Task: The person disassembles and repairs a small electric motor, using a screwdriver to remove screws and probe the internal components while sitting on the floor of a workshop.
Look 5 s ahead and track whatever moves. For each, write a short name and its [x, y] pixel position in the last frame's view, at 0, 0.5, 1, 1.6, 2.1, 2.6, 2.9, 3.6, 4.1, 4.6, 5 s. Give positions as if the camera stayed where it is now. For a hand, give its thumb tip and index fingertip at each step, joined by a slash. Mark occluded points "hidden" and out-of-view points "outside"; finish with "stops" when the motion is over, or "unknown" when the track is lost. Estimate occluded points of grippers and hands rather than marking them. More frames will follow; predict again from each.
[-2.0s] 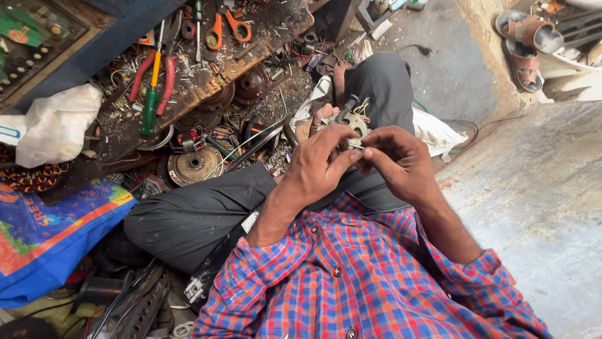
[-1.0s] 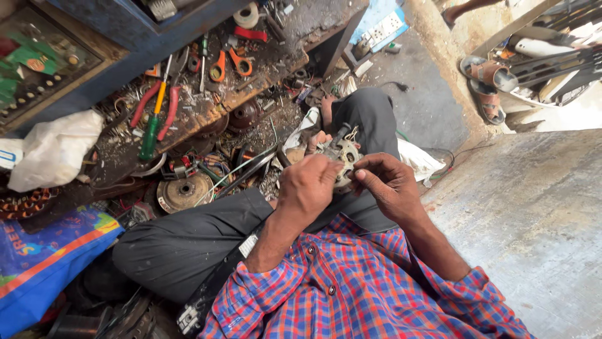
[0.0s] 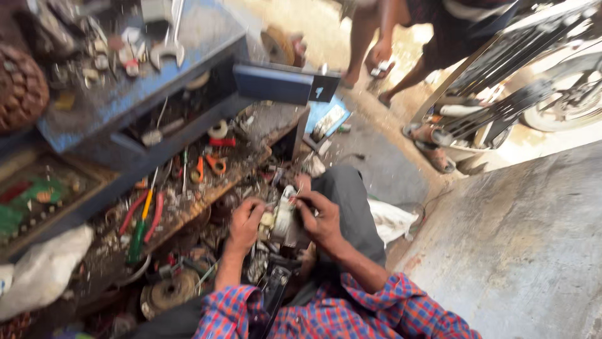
grey electric fan motor on black stand: [287, 222] [301, 239] [306, 233] [303, 237] [301, 236] [301, 231] [298, 232] [288, 231] stops
left hand: [261, 208]/[264, 209] [277, 237]/[275, 232] [288, 249]/[284, 249] [293, 253]/[286, 254] [290, 250]/[280, 251] [290, 253]/[288, 250] [289, 253]/[287, 250] [272, 251]/[270, 246] [270, 247]/[268, 243] stops
right hand: [297, 208]/[296, 201] [333, 238]/[332, 238] [330, 261]/[328, 253] [313, 267]/[311, 261] [307, 263]/[306, 259] [308, 264]/[307, 256] [312, 269]/[304, 260] [308, 274]/[300, 259] [299, 268]/[301, 261] stops

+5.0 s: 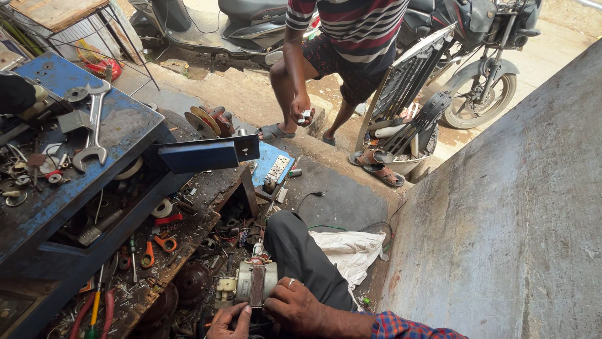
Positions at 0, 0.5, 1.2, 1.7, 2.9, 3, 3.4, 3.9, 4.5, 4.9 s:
left hand: [247, 308]/[244, 304] [247, 308]/[246, 306] [249, 308]/[248, 305] [250, 309]/[248, 306] [250, 309]/[249, 306] [250, 309]/[249, 305] [249, 307]/[247, 303] [255, 316]/[253, 312] stops
right hand: [270, 314]/[268, 306] [269, 315]/[268, 307] [266, 312]/[267, 302] [268, 312]/[268, 304] [268, 311]/[263, 302] [267, 308]/[262, 298] [270, 314]/[258, 297] [279, 317]/[261, 305] stops

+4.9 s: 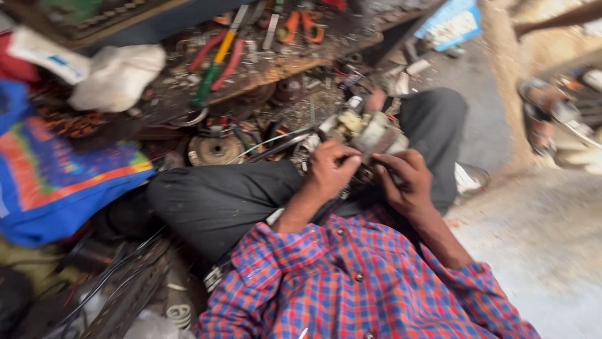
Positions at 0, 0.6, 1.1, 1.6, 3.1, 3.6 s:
grey electric fan motor on black stand: [379, 139] [367, 136] [377, 138] [381, 142] stops
green-handled screwdriver with yellow shaft: [215, 66] [215, 66] [210, 57] [292, 140] [318, 125] [328, 110]
left hand: [355, 157]/[355, 151] [290, 123]/[282, 116] [204, 87]/[194, 72] [258, 154]/[255, 131] [285, 131]/[285, 113] [310, 118]/[316, 100]
right hand: [377, 170]/[377, 155] [372, 171]/[378, 153] [377, 173]/[388, 157] [380, 177]/[392, 162] stops

